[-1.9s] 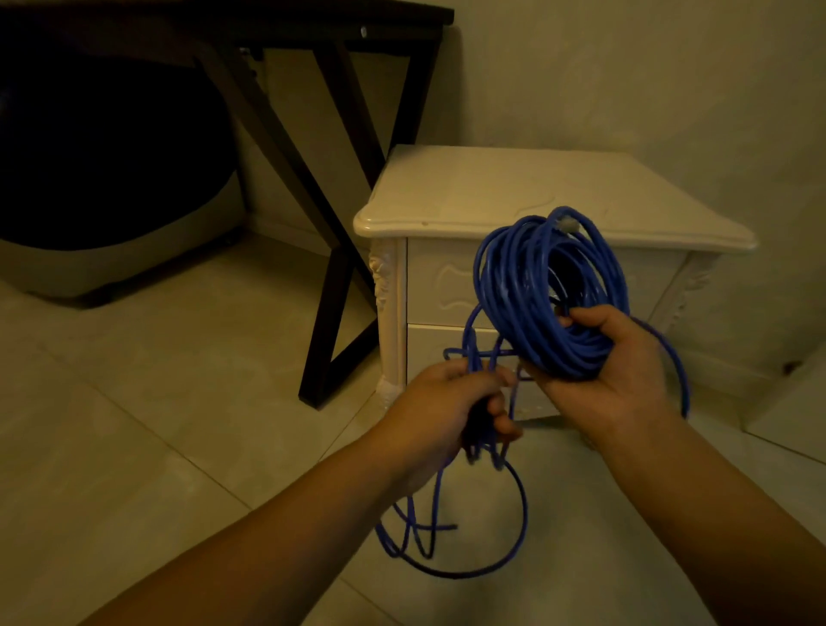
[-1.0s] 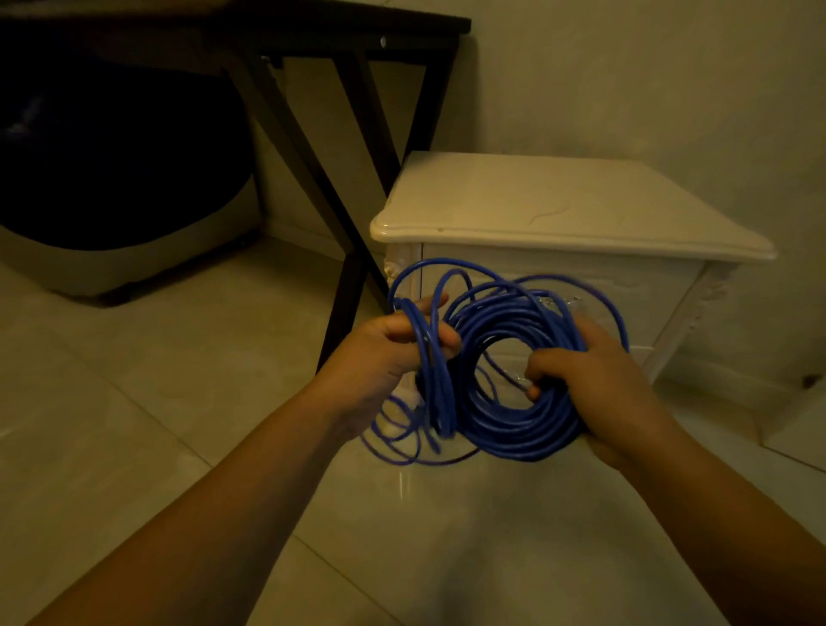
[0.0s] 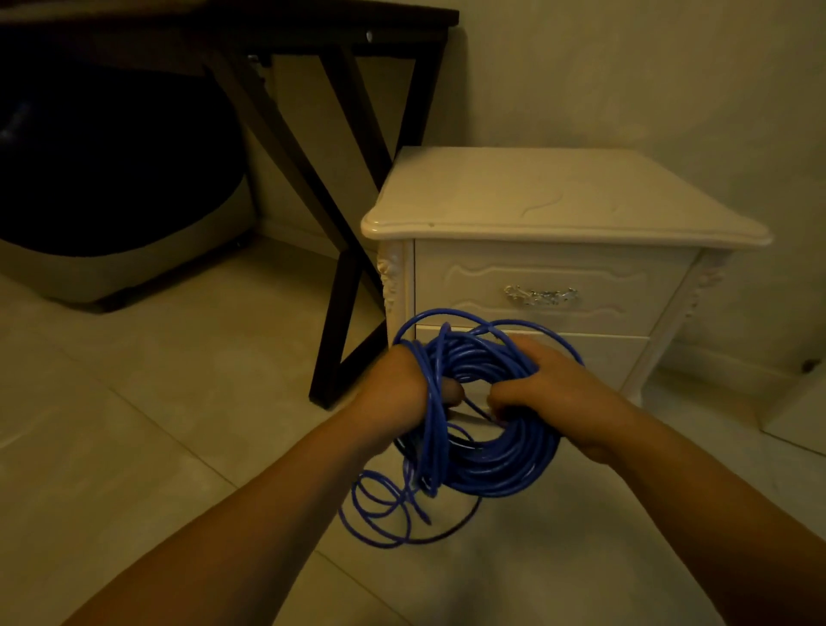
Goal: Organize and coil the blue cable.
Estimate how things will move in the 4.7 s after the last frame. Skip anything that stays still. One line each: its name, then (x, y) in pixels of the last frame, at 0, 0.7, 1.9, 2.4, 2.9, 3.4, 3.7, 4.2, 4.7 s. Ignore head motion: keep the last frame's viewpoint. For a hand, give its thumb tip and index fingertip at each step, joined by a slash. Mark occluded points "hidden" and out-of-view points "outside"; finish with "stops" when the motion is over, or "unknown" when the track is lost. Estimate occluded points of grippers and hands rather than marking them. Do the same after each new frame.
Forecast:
blue cable: (480, 407) (436, 389) (419, 332) (439, 385) (441, 342) (458, 323) (459, 327) (466, 400) (439, 347)
left hand: (455, 392)/(453, 383) (437, 381)/(436, 360) (396, 323)/(391, 303) (422, 355)/(431, 326) (415, 332)/(406, 318) (437, 325)/(426, 317) (436, 327)/(425, 308) (458, 395)/(478, 323) (416, 327)/(412, 323)
right hand: (483, 393)/(477, 357) (481, 352)/(469, 385) (521, 275)/(488, 288) (500, 292)/(489, 334) (452, 344)/(459, 330) (465, 338)/(501, 311) (472, 348)/(469, 333) (473, 386)/(464, 362) (478, 336)/(466, 311)

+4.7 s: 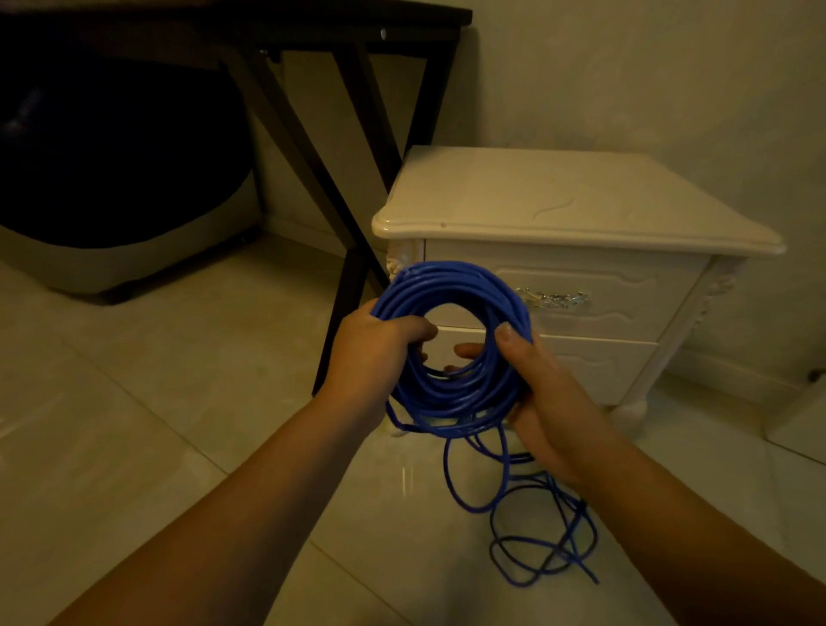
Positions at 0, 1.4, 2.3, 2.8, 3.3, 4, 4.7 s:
blue cable: (452, 348) (456, 392) (547, 301) (625, 287) (575, 317) (462, 434) (443, 403)
left hand: (429, 328)/(424, 324) (446, 357)/(441, 332) (530, 433)/(512, 381) (400, 360)/(401, 363) (416, 333)/(431, 341) (458, 405)/(459, 365) (443, 368)/(461, 337)
right hand: (494, 338)/(479, 313) (456, 396)/(471, 339) (552, 315)/(560, 314) (624, 306)/(625, 296) (577, 336)/(580, 325) (464, 421)/(465, 384) (444, 403)/(448, 317)

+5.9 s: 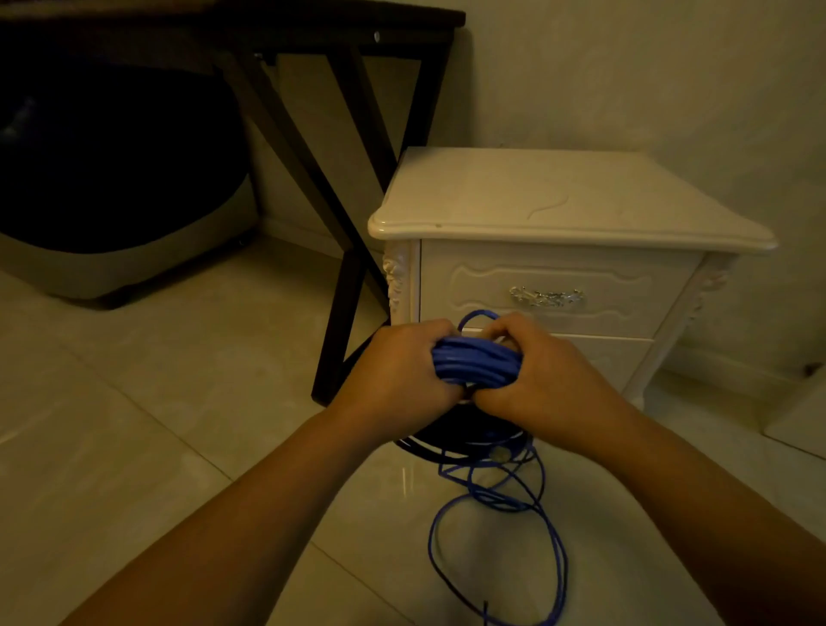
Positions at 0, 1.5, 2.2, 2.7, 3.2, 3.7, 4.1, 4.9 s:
blue cable: (471, 394) (431, 339) (488, 343) (492, 417) (491, 425) (495, 368) (530, 334) (488, 403)
left hand: (456, 373)/(465, 350) (406, 328)/(401, 328) (472, 352)/(456, 310) (478, 420)/(481, 322) (477, 396)/(481, 341) (461, 316)/(469, 326) (420, 312)/(441, 349) (453, 403)/(487, 341)
right hand: (472, 393)/(476, 349) (514, 326)/(481, 336) (504, 359)/(505, 338) (479, 408)/(473, 382) (488, 413)/(470, 370) (512, 357)/(507, 338) (565, 338)/(548, 330) (551, 287)/(523, 309)

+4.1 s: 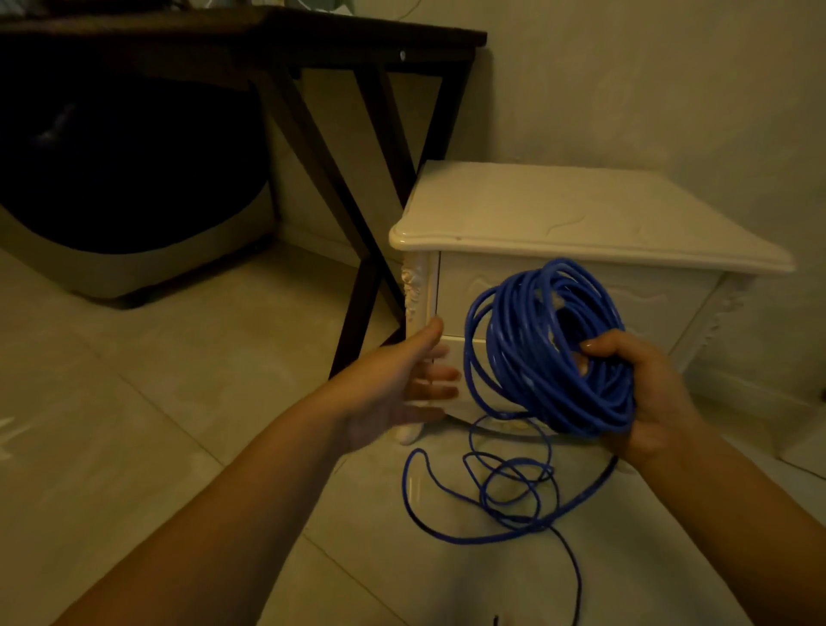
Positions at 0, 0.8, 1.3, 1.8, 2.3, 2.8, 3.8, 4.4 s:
blue cable: (551, 348) (508, 414) (491, 397) (486, 373) (494, 451) (479, 396) (481, 372) (482, 369)
left hand: (442, 324)/(460, 360) (474, 414)/(508, 354) (450, 392)/(476, 332) (462, 382)/(467, 331) (492, 440)/(508, 373) (455, 386)/(461, 341) (453, 363)/(454, 332) (464, 374)/(463, 369)
right hand: (587, 354)/(568, 345) (573, 303)/(544, 324) (565, 333)/(512, 323) (495, 374)/(516, 323) (484, 428)/(470, 370) (527, 348)/(500, 318) (487, 376)/(514, 327) (491, 377)/(496, 357)

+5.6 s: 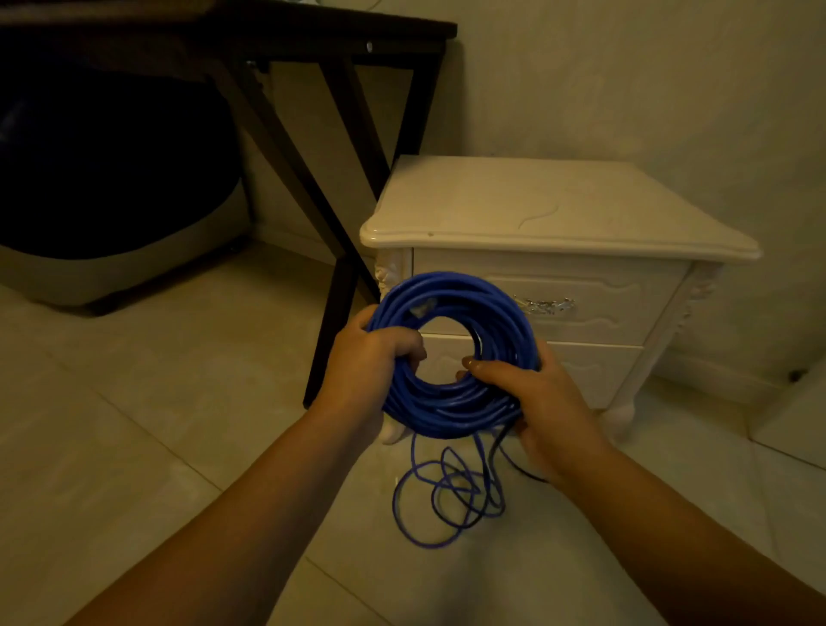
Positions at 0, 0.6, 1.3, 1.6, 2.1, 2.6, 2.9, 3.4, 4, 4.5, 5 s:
blue cable: (450, 355) (476, 359) (470, 405) (452, 370) (461, 359) (467, 397) (467, 377) (467, 342) (474, 405) (469, 380) (464, 338)
left hand: (421, 358)/(411, 336) (455, 364)/(441, 319) (460, 381)/(456, 344) (434, 354)/(423, 320) (444, 363)/(432, 331) (465, 400)/(469, 345) (444, 365)/(442, 327) (445, 353)/(439, 335) (459, 414)/(477, 320) (442, 382)/(445, 350) (452, 363)/(457, 358)
right hand: (466, 368)/(481, 331) (500, 361)/(506, 317) (469, 380)/(467, 317) (467, 367)/(477, 320) (477, 369)/(477, 347) (473, 373)/(463, 346) (476, 365)/(478, 320) (467, 362)/(463, 353) (478, 390)/(468, 357) (472, 357)/(486, 314) (469, 357)/(461, 349)

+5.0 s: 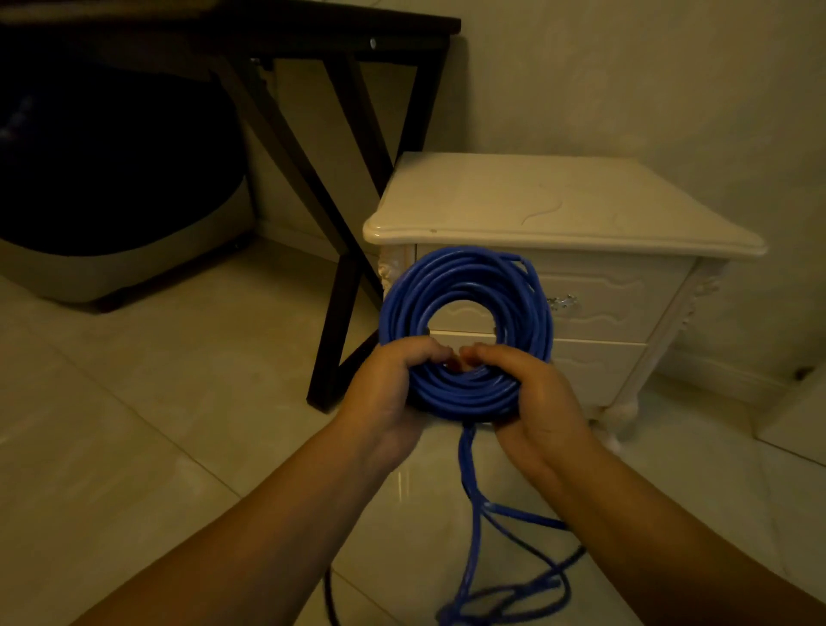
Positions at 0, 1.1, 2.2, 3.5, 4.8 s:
blue cable: (466, 334) (449, 336) (605, 291) (472, 356) (472, 394)
left hand: (455, 359)/(460, 353) (425, 329)/(420, 314) (411, 347)/(435, 362) (453, 344)/(451, 304) (459, 377)/(466, 335)
right hand: (471, 353)/(463, 345) (458, 365)/(484, 306) (604, 321)/(617, 305) (483, 337)/(489, 296) (469, 376)/(471, 320)

